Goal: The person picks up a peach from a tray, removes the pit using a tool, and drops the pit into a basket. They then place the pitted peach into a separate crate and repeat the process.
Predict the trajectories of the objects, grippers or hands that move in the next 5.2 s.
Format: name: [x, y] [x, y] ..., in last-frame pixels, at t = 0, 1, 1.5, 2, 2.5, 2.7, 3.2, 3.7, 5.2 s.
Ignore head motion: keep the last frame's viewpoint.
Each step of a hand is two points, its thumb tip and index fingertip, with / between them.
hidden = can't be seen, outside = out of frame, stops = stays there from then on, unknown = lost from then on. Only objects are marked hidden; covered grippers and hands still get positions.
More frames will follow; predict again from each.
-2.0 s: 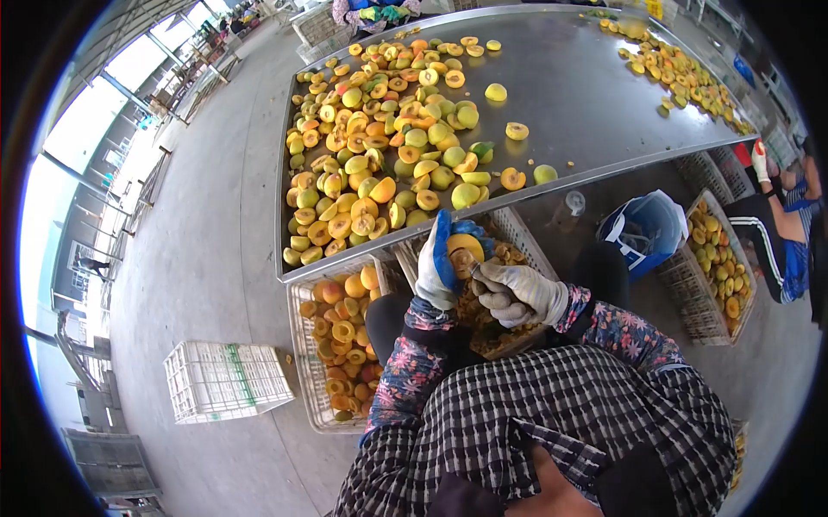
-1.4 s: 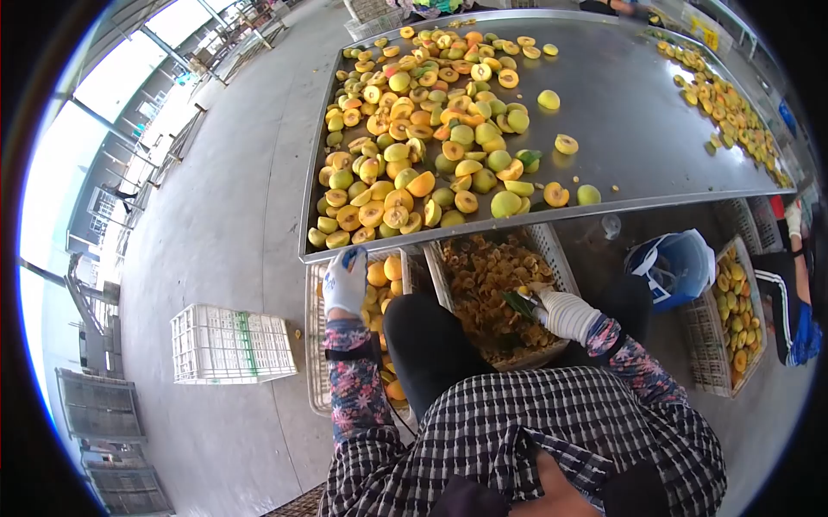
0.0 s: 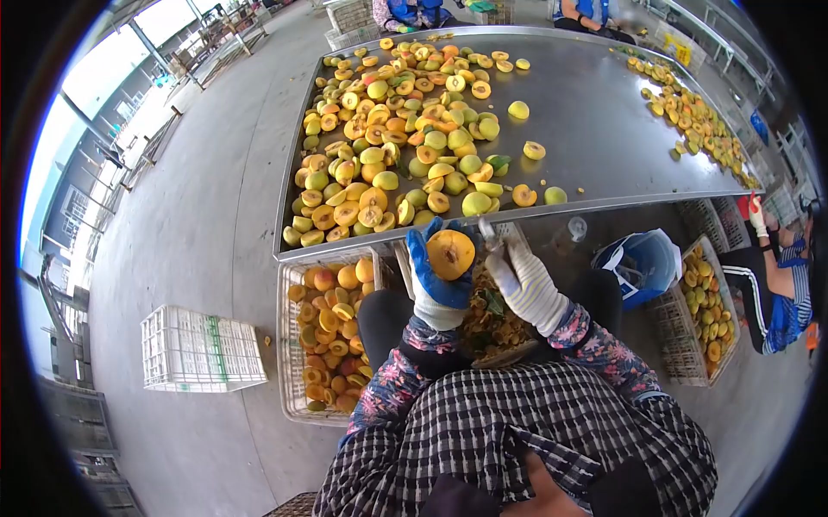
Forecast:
metal pitting tool: [489, 235] [477, 274] [479, 275] [473, 288] [465, 280] [469, 278] [471, 282] [481, 283] [494, 263]
yellow peach half: [450, 253] [462, 264] [469, 264] [466, 268] [465, 265] [466, 268] [468, 272] [485, 261] hidden
left hand: [410, 236]/[437, 222] [429, 237]/[454, 232] [469, 261]/[458, 233] [457, 258]/[442, 230] [454, 243]/[462, 234] [458, 243]/[469, 233] [464, 241]/[475, 236] [463, 229]/[477, 235] [384, 156]/[371, 138]
right hand: [485, 265]/[492, 250] [482, 293]/[492, 277] [479, 297]/[485, 278] [478, 303]/[481, 286] [468, 295]/[464, 291] [475, 284]/[474, 309] [477, 288]/[476, 312] [479, 299]/[479, 307] [494, 276]/[497, 278]

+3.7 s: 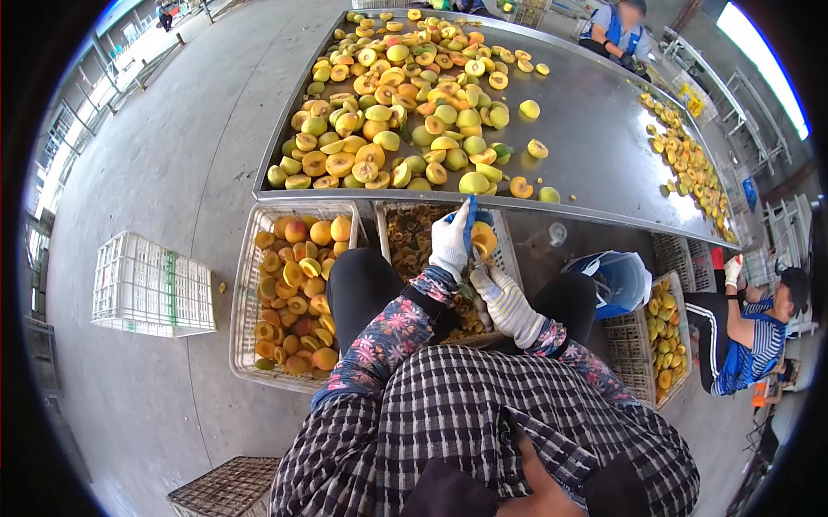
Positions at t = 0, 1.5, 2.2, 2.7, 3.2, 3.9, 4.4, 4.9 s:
metal pitting tool: [477, 258] [483, 245] [477, 195] [487, 203] [480, 235] [477, 243] [480, 232] [468, 241]
yellow peach half: hidden hidden [436, 170] [462, 206] [458, 209] [467, 227] [475, 210] [469, 223]
left hand: [464, 203]/[473, 212] [394, 116]/[384, 95] [412, 139]/[442, 145] [451, 179]/[474, 181] [437, 181]/[471, 186] [444, 185]/[476, 206] [452, 193]/[471, 180] [443, 184]/[477, 203]
right hand: [474, 274]/[469, 283] [482, 258]/[482, 260] [481, 220]/[484, 205] [481, 224]/[493, 199] [481, 255]/[490, 233] [476, 267]/[486, 247] [477, 251]/[474, 242] [470, 259]/[469, 236]

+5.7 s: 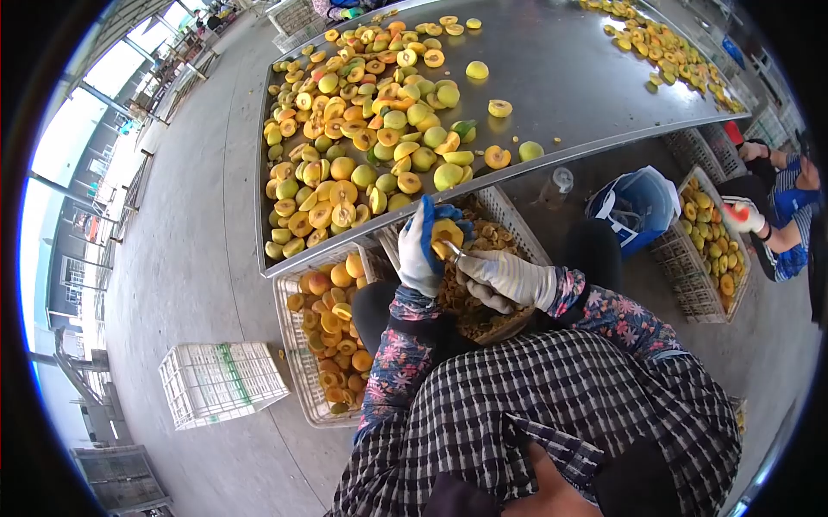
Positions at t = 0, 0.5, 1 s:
metal pitting tool: [454, 253] [477, 247] [518, 264]
yellow peach half: [446, 237] [418, 242] [371, 269]
left hand: [424, 207]/[449, 207] [401, 221]/[413, 211] [367, 251]/[360, 237]
right hand: [463, 256]/[466, 285] [482, 266]/[490, 254] [520, 273]/[528, 259]

